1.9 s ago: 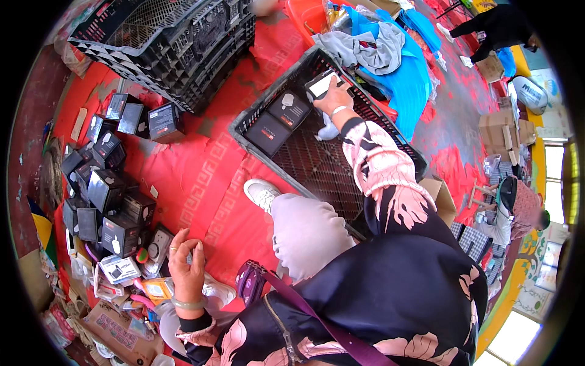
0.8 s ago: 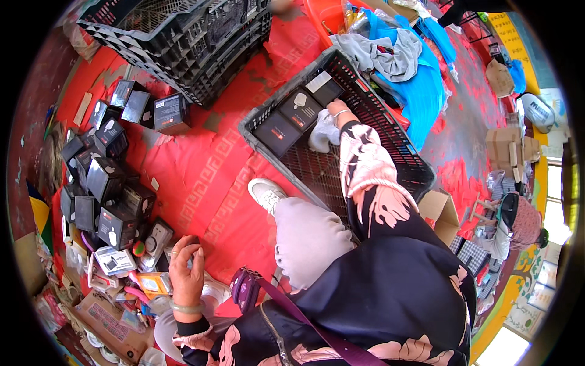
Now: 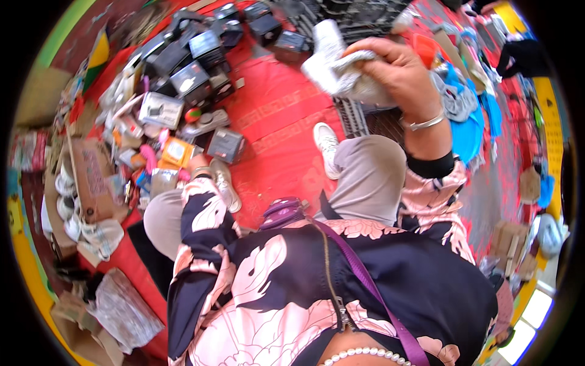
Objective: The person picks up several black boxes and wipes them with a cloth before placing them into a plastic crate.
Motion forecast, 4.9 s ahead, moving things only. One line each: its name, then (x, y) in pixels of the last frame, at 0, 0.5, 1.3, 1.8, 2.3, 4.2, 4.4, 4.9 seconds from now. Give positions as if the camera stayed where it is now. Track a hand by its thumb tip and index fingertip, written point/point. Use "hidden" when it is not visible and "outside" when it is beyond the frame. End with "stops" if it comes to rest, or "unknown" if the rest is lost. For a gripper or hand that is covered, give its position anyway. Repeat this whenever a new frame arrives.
light grey wiping cloth: (340, 70) (287, 116) (298, 84) (271, 82) (298, 56) (275, 74) (271, 61) (297, 39)
black product box: (226, 145) (238, 142) (262, 126) (258, 99) (276, 92) (234, 81) (237, 72) (253, 59)
left hand: (207, 147)/(204, 152) (244, 147)/(216, 147) (266, 139)/(236, 126) (269, 124)/(237, 79) (275, 122)/(244, 72) (223, 87)/(201, 70) (211, 78)/(194, 71) (207, 73)/(212, 62)
right hand: (363, 66)/(350, 57) (294, 95)/(288, 93) (319, 53)/(314, 48) (262, 98)/(272, 56) (301, 58)/(300, 45) (291, 46)/(270, 49) (288, 57)/(265, 64) (295, 45)/(272, 45)

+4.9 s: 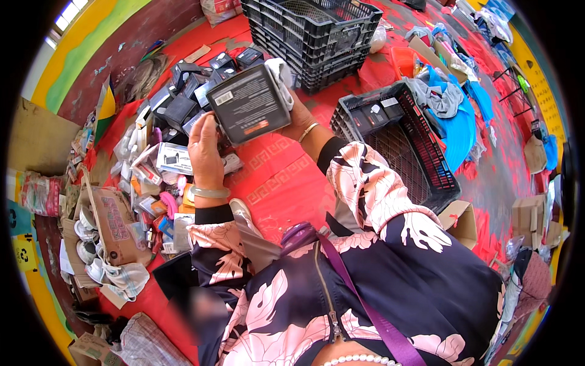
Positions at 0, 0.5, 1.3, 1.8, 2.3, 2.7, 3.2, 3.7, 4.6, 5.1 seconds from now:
light grey wiping cloth: (282, 79) (271, 95) (249, 90) (229, 140) (232, 121) (275, 107) (266, 98) (252, 104) (262, 123) (318, 148)
black product box: (249, 103) (247, 119) (247, 131) (216, 119) (213, 119) (226, 115) (234, 118) (245, 131) (250, 132) (274, 132)
left hand: (213, 121)/(214, 111) (212, 122)/(228, 114) (211, 126)/(236, 121) (182, 139)/(204, 119) (196, 132)/(221, 113) (193, 131)/(221, 116) (219, 127)/(231, 124) (237, 129)/(225, 125) (274, 149)/(234, 111) (273, 166)/(244, 115)
right hand: (281, 85)/(261, 89) (274, 102)/(263, 114) (264, 95)/(252, 90) (255, 160)/(239, 153) (243, 137)/(239, 105) (279, 93)/(280, 93) (272, 90)/(270, 85) (252, 117)/(253, 94) (254, 131)/(253, 108) (284, 116)/(268, 118)

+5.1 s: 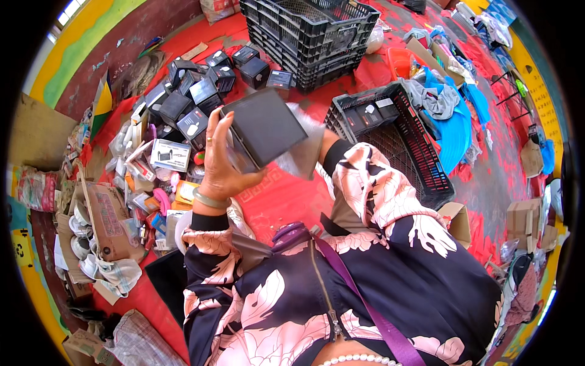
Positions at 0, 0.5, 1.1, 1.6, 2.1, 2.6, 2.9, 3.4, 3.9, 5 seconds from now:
light grey wiping cloth: (306, 146) (294, 111) (281, 119) (292, 115) (295, 102) (279, 79) (249, 124) (318, 83) (242, 91) (224, 189)
black product box: (262, 130) (252, 99) (229, 113) (238, 124) (260, 130) (238, 131) (238, 147) (239, 134) (228, 138) (213, 119)
left hand: (261, 163)/(232, 113) (226, 127)/(224, 109) (198, 138)/(213, 116) (198, 155)/(216, 127) (252, 171)/(220, 121) (241, 156)/(208, 118) (247, 163)/(216, 122) (229, 169)/(200, 127) (202, 145)/(221, 129) (216, 152)/(225, 134)
right hand: (273, 114)/(257, 116) (295, 80)/(270, 80) (280, 117)/(265, 92) (289, 116)/(267, 98) (281, 114)/(273, 114) (275, 117)/(263, 84) (231, 151)/(213, 122) (321, 58)/(310, 63) (243, 104)/(235, 93) (262, 174)/(246, 173)

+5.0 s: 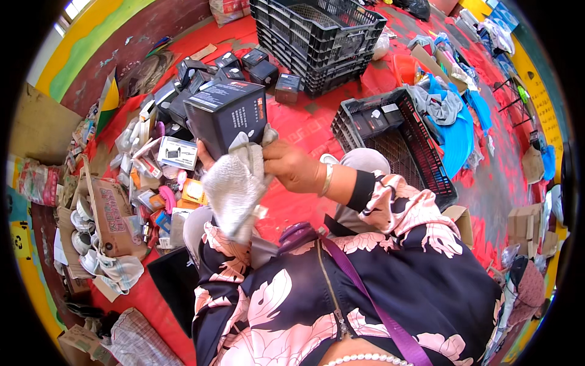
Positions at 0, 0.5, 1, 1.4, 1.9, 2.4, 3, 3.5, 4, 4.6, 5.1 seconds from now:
light grey wiping cloth: (236, 186) (333, 150) (330, 165) (378, 142) (378, 180) hidden hidden hidden (389, 171) (384, 177) (369, 168)
black product box: (227, 116) (250, 118) (288, 114) (390, 92) (376, 153) (366, 146) (368, 149) (368, 147) (398, 146) (380, 157) (359, 153)
left hand: (229, 149)/(238, 132) (253, 150)/(226, 133) (258, 141)/(254, 125) (245, 119)/(254, 108) (270, 130)/(278, 131) (273, 134)/(280, 135) (274, 137)/(282, 139) (277, 140)/(283, 141) (281, 139)/(288, 140) (286, 144)/(292, 145) (283, 141)/(288, 142)
right hand: (274, 172)/(259, 170) (321, 122)/(315, 85) (313, 139)/(312, 75) (402, 104)/(409, 86) (372, 165)/(391, 148) (359, 159)/(375, 142) (361, 170)/(380, 152) (360, 166)/(375, 145) (411, 158)/(398, 160) (396, 156)/(386, 164) (378, 143)/(380, 152)

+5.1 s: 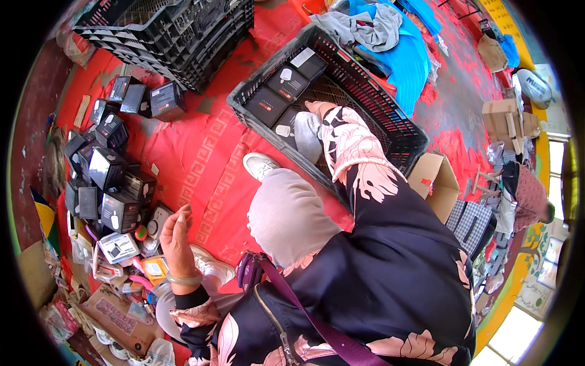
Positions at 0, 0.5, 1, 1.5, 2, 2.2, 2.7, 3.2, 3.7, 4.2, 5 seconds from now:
light grey wiping cloth: (308, 135) (309, 145) (311, 143) (311, 147) (311, 151) (304, 144) (307, 145) (197, 230) (139, 245) (165, 232) (168, 234)
black product box: (288, 127) (290, 125) (289, 125) (282, 125) (307, 130) (308, 132) (311, 140) (319, 155) stops
black product box: (266, 105) (266, 105) (266, 105) (266, 105) (266, 105) (266, 105) (266, 105) (266, 105) (260, 102) (288, 125) (289, 124)
left hand: (179, 217)/(186, 211) (182, 220)/(189, 213) (180, 222)/(186, 214) (181, 221)/(187, 214) (181, 220)/(187, 214) (182, 221)/(188, 214) (181, 224)/(185, 217) (221, 232)/(162, 194) (128, 247)/(115, 235) (169, 241)/(144, 220) (175, 240)/(154, 223)
right hand: (307, 102)/(315, 110) (306, 125)/(304, 130) (309, 124)/(313, 124) (280, 134)/(294, 105) (300, 135)/(330, 121) (300, 120)/(309, 111) (304, 121)/(305, 115) (197, 186)/(195, 184) (264, 106)/(258, 101) (290, 116)/(291, 111) (296, 138)/(304, 106)

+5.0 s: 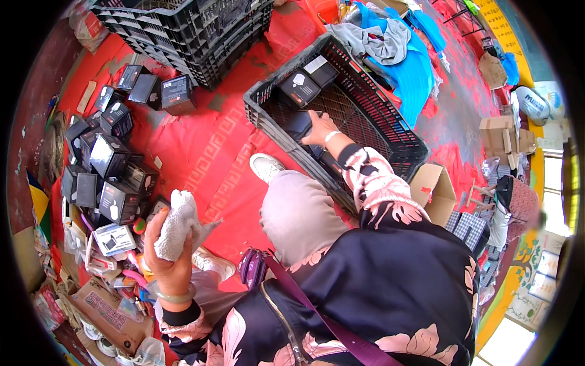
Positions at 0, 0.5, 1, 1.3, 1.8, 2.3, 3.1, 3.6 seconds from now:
light grey wiping cloth: (180, 226) (181, 231) (185, 229) (184, 225) (184, 231) (186, 229) (183, 202) (188, 199)
black product box: (330, 161) (330, 161) (330, 161) (330, 161) (330, 161) (326, 141) (300, 138) (300, 138)
black product box with white label: (320, 70) (320, 70) (320, 70) (320, 70) (320, 70) (320, 70) (312, 69) (333, 92)
black product box: (300, 127) (317, 117) (288, 114) (278, 110) stops
left hand: (186, 233)/(166, 213) (186, 238)/(166, 218) (191, 237)/(172, 216) (189, 233)/(171, 211) (186, 238)/(164, 216) (188, 235)/(170, 212) (185, 207)/(169, 188) (189, 204)/(174, 184)
right hand: (304, 142)/(313, 112) (334, 122)/(337, 114) (301, 112)/(298, 118) (291, 112)/(289, 114) (341, 143)/(351, 120) (319, 159)/(334, 127) (316, 73)/(308, 61) (340, 97)/(334, 85)

